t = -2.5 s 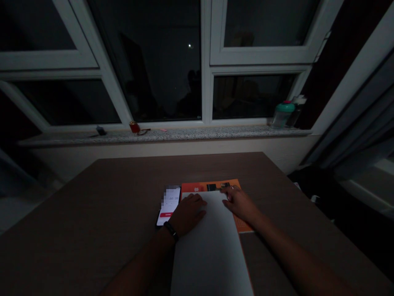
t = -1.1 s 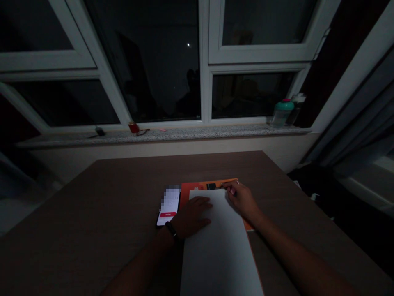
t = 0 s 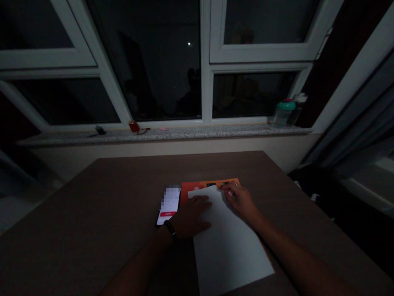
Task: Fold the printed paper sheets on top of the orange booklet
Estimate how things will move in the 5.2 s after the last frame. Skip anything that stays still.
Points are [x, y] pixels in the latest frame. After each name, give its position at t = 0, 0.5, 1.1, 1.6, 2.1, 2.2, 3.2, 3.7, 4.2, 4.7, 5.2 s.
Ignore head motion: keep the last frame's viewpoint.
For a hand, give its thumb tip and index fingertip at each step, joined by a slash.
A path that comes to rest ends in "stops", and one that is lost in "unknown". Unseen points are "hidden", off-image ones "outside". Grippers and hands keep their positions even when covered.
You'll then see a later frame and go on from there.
white printed paper sheet: [226, 232] [228, 231] [226, 219] [218, 208] [219, 207] [219, 207] [221, 204] [221, 204] [221, 200] [223, 203] [223, 198]
left hand: [209, 227]/[212, 205] [210, 225]/[213, 203] [206, 214]/[208, 200] [206, 212]/[206, 198] [204, 206]/[207, 203] [205, 205]/[207, 204] [206, 218]/[210, 207] [206, 217]/[211, 208] [208, 218]/[211, 206] [202, 212]/[213, 210] [205, 207]/[214, 205]
right hand: [227, 193]/[222, 190] [225, 195]/[219, 193] [221, 199]/[214, 196] [220, 199]/[214, 200] [221, 202]/[215, 203] [221, 202]/[216, 204] [226, 211]/[220, 214] [224, 215]/[220, 212] [221, 205]/[219, 204] [217, 208]/[213, 202] [218, 202]/[214, 201]

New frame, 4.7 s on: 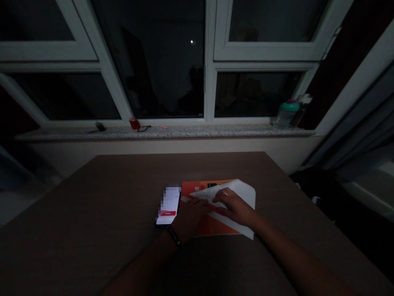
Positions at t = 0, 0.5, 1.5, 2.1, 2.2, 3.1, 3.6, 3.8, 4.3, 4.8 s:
white printed paper sheet: [224, 204] [224, 199] [227, 199] [227, 199] [227, 200] [228, 200] [232, 201] stops
left hand: [202, 212]/[213, 210] [206, 207]/[214, 205] [204, 213]/[209, 196] stops
right hand: [218, 209]/[213, 203] [219, 203]/[215, 201] [218, 208]/[218, 207] [219, 213]/[215, 212] stops

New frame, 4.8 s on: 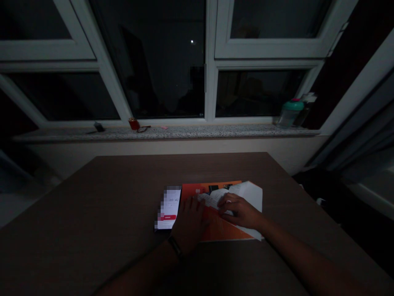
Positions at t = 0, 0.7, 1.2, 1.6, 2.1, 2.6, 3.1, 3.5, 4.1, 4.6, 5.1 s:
left hand: [208, 219]/[205, 201] [206, 217]/[201, 198] [205, 217]/[196, 199] [205, 218]/[197, 199] [205, 217]/[199, 200] [206, 221]/[200, 204] stops

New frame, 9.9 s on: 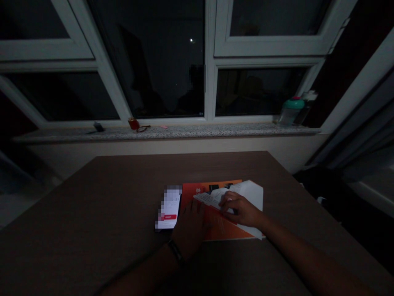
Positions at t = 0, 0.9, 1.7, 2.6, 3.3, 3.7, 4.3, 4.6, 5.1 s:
right hand: [223, 215]/[222, 215] [223, 215]/[222, 215] [223, 215]/[222, 216] [234, 230]/[223, 217] [234, 229]/[224, 217] [236, 231]/[223, 216] [235, 229]/[223, 217] stops

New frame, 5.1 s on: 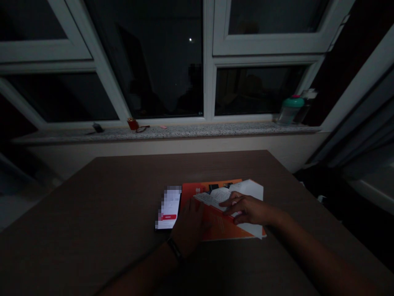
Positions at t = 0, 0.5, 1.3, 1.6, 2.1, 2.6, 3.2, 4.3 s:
left hand: [208, 223]/[204, 205] [210, 224]/[205, 205] [209, 219]/[204, 204] [208, 220]/[203, 203] [211, 220]/[207, 201] [210, 217]/[206, 199] [216, 224]/[211, 203] [212, 212]/[211, 202]
right hand: [234, 226]/[224, 217] [234, 223]/[225, 218] [232, 218]/[224, 218] [232, 217]/[224, 217] [231, 216]/[224, 217] [231, 216]/[224, 217] [231, 216]/[225, 218] [225, 211]/[219, 213]

